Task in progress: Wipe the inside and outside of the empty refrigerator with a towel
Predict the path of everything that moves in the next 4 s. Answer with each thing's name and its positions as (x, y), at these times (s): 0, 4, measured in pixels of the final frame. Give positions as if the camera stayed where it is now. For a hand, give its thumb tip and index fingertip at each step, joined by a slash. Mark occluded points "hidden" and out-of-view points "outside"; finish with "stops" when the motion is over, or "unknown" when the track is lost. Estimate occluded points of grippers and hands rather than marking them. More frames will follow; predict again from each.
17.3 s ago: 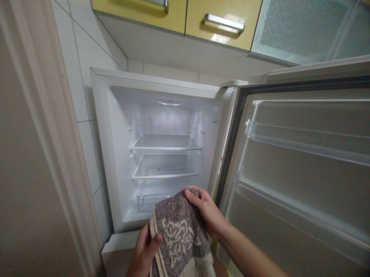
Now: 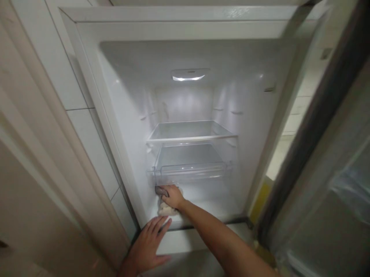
brown and cream patterned towel: (166, 202) outside
left hand: (170, 258)/(171, 221) (176, 235)/(184, 226)
right hand: (162, 197)/(158, 189) (224, 262)/(206, 240)

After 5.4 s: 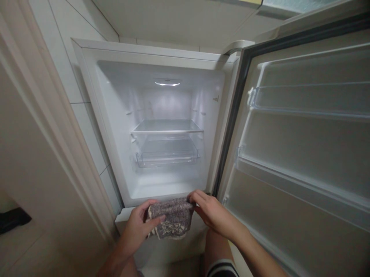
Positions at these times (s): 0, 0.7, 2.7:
brown and cream patterned towel: (171, 219) (171, 227) (169, 174)
left hand: (164, 214)/(160, 205) (162, 215)/(158, 214) (144, 202)/(151, 188)
right hand: (193, 206)/(190, 208) (193, 208)/(188, 205) (163, 170)/(167, 166)

